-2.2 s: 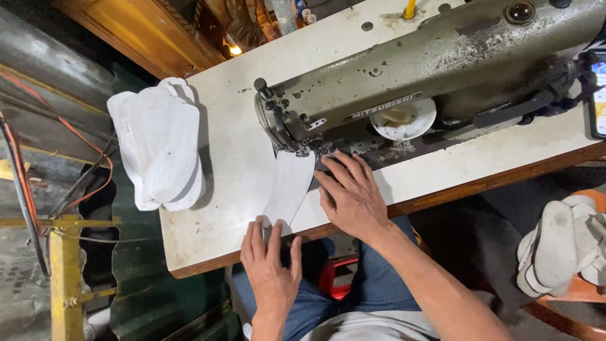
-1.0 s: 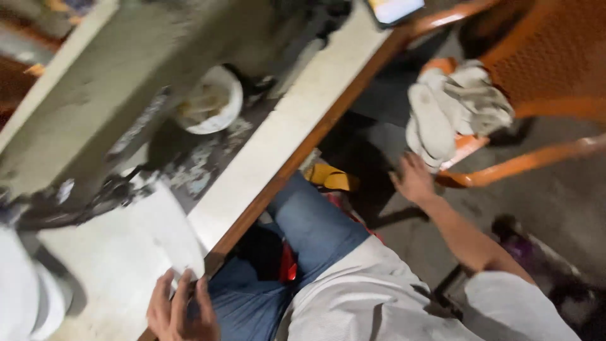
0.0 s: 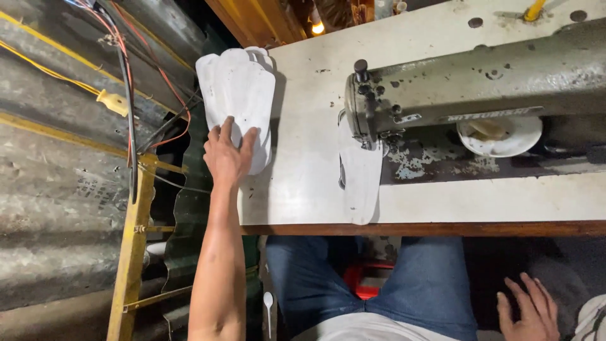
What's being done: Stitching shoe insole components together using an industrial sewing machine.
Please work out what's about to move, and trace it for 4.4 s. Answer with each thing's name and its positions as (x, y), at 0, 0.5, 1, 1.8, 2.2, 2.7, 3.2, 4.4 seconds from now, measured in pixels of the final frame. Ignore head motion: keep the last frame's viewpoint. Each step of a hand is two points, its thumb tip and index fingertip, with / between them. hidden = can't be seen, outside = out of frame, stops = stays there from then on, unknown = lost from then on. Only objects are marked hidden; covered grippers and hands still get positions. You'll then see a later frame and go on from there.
stack of white insoles: (237, 102) (243, 105) (264, 121) (309, 256) (451, 292) (539, 316) outside outside
white insole: hidden hidden hidden (255, 138) (255, 138) (275, 137) (306, 200) (348, 233)
left hand: (253, 129)/(230, 118) (249, 127)/(211, 128) (264, 161)/(232, 140) (324, 296)/(286, 266) (297, 253)/(298, 242) (296, 179)/(272, 157) (294, 251)/(294, 231) (326, 237)/(317, 217)
right hand: (503, 293)/(508, 279) (475, 273)/(476, 260) (385, 274)/(380, 259) (324, 277)/(317, 264) (464, 336)/(471, 303) unknown

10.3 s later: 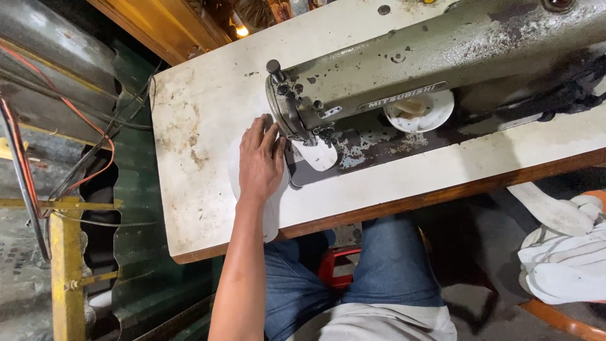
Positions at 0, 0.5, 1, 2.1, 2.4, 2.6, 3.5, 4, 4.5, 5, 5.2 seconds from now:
white insole: (308, 147) (308, 145) (308, 145) (329, 139) hidden hidden hidden (244, 110) (193, 145) (189, 159) (189, 159)
white insole: (269, 204) (269, 204) (269, 204) (320, 209) (320, 209) (321, 209) (314, 196) stops
left hand: (284, 139)/(279, 125) (284, 139)/(279, 126) (282, 140)/(274, 123) (330, 200)/(318, 176) (330, 197)/(315, 169) (330, 195)/(314, 167) (307, 178)/(298, 154) (275, 138)/(266, 122) (219, 156)/(203, 154) (290, 198)/(270, 170) (298, 197)/(282, 168)

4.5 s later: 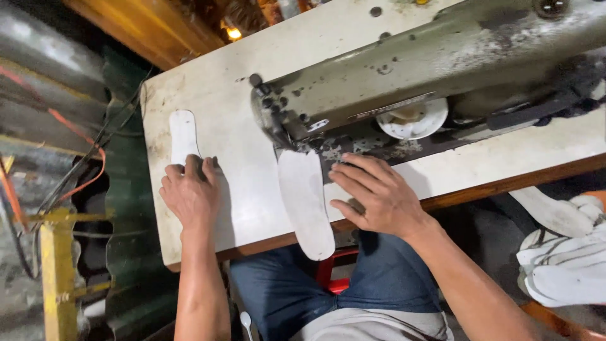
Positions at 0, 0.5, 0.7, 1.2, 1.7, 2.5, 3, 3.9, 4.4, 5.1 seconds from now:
white insole: (185, 152) (182, 165) stops
white insole: (306, 204) (306, 204) (306, 204) (306, 204) (306, 190) (307, 185) (309, 184) (307, 181) stops
left hand: (210, 162)/(195, 160) (281, 206)/(260, 178) (288, 205)/(272, 176) (287, 198)/(275, 175) (295, 200)/(275, 173) (295, 201)/(275, 174) (298, 203)/(275, 172) (294, 201)/(273, 173) (295, 200)/(273, 172) (328, 213)/(278, 169)
right hand: (331, 205)/(329, 179) (355, 319)/(339, 308) outside (521, 216)/(503, 205) outside outside outside outside outside unknown

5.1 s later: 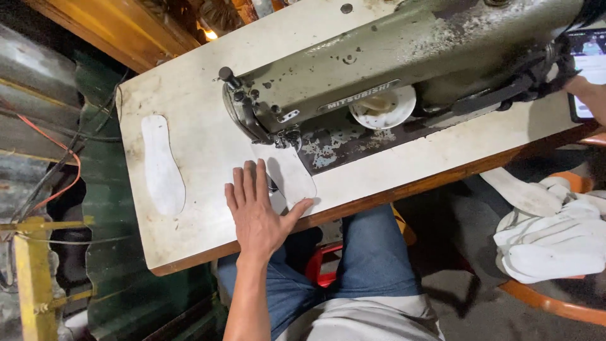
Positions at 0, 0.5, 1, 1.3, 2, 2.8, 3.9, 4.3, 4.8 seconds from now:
white insole: (287, 170) (283, 165) (280, 159) (283, 159) (279, 160) (280, 157) (280, 152) stops
left hand: (312, 203)/(261, 163) (293, 195)/(257, 159) (275, 187)/(255, 161) (270, 172)/(254, 148) (264, 147)/(261, 121) (268, 145)/(265, 124) (264, 143)/(259, 123) (261, 142)/(255, 125) (258, 144)/(249, 135)

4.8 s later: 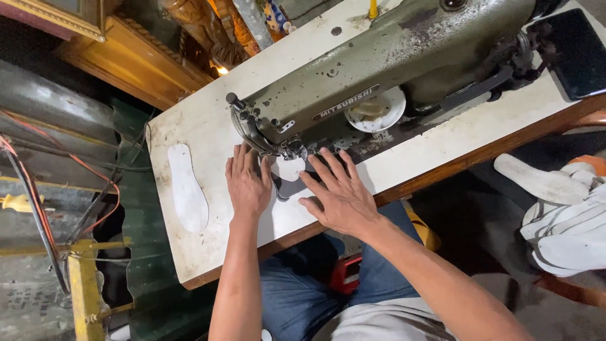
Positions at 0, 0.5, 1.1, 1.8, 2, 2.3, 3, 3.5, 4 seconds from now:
white insole: (286, 163) (266, 161) (262, 180) (295, 192) (304, 191) stops
left hand: (267, 158)/(259, 151) (265, 176)/(254, 166) (272, 214)/(259, 199) (317, 235)/(305, 223) (331, 238)/(318, 222) (318, 246)/(306, 223) (276, 213)/(260, 204) (268, 213)/(257, 205) (269, 214)/(258, 206)
right hand: (300, 202)/(301, 176) (300, 202)/(304, 174) (302, 203)/(308, 179) (454, 214)/(456, 199) (532, 175)/(515, 168) (589, 136)/(549, 124) (571, 125)/(567, 131) (582, 129)/(573, 135) (579, 131)/(571, 126)

